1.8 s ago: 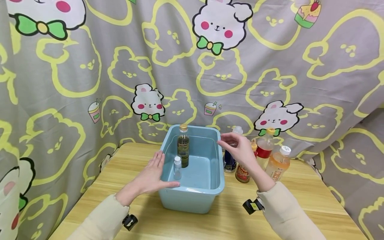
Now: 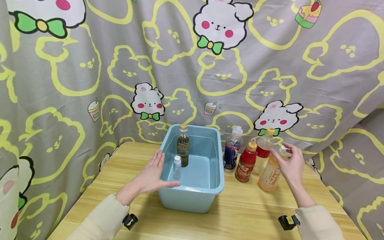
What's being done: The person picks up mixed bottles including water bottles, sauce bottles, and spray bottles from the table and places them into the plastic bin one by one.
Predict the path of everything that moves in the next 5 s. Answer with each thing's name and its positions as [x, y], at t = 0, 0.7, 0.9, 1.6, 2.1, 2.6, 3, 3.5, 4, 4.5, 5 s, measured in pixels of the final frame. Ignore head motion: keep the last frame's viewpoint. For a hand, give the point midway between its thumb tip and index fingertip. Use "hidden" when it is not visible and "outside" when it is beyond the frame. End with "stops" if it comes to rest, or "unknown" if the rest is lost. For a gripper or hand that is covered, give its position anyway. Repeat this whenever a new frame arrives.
orange drink bottle with white cap: [273, 171] [273, 171] [273, 171] [273, 169] [273, 170] [273, 171] [273, 173] [270, 176] [266, 178] [259, 174] [255, 167]
right hand: [280, 148] [286, 148] [286, 149] [286, 150] [286, 150] [287, 151] [287, 154] [284, 156] [278, 156] [269, 152] [265, 142]

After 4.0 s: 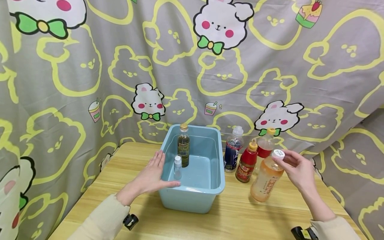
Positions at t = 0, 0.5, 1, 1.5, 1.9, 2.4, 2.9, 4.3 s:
orange drink bottle with white cap: [266, 178] [259, 175] [254, 167] [253, 157] [248, 152] [234, 146] [215, 148] [184, 163]
right hand: [279, 156] [270, 152] [266, 142] [267, 128] [262, 122] [244, 116] [222, 119] [182, 142]

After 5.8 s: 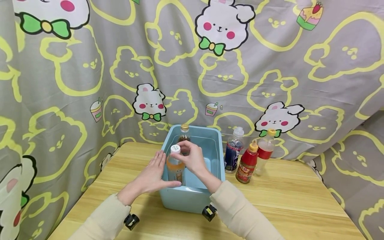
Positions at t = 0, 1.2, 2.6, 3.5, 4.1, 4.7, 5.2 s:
right hand: [172, 151] [171, 157] [187, 162] [215, 165] [236, 162] [249, 157] [255, 151]

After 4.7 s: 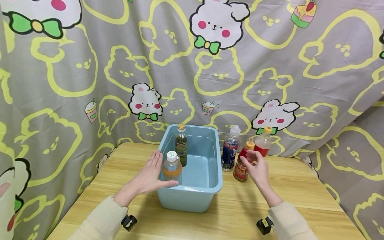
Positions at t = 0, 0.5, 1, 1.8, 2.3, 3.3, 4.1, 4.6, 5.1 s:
red sauce bottle with yellow nozzle: [244, 163] [244, 163] [244, 163] [243, 162] [244, 162] [242, 162] [241, 161] [241, 156] [238, 149]
right hand: [246, 156] [252, 149] [252, 146] [251, 145] [250, 146] [250, 145] [248, 142] [250, 136] [248, 125]

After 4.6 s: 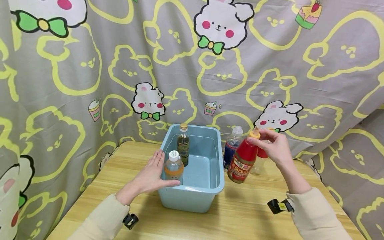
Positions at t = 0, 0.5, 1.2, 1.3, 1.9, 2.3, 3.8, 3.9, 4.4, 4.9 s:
red sauce bottle with yellow nozzle: [244, 157] [242, 150] [233, 139] [231, 137] [219, 132] [214, 128] [202, 140] [202, 141] [201, 144] [201, 148]
right hand: [253, 137] [251, 126] [241, 110] [238, 109] [225, 106] [218, 104] [205, 122] [204, 123] [203, 127] [202, 130]

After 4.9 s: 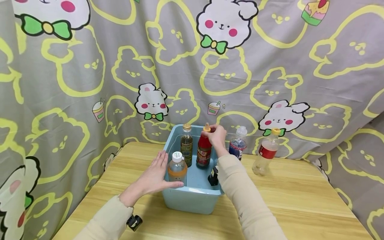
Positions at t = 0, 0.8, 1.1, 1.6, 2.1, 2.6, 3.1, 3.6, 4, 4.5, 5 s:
right hand: [206, 130] [206, 134] [206, 134] [205, 135] [205, 134] [206, 129] [208, 122] [214, 118] [223, 120] [233, 125] [240, 128]

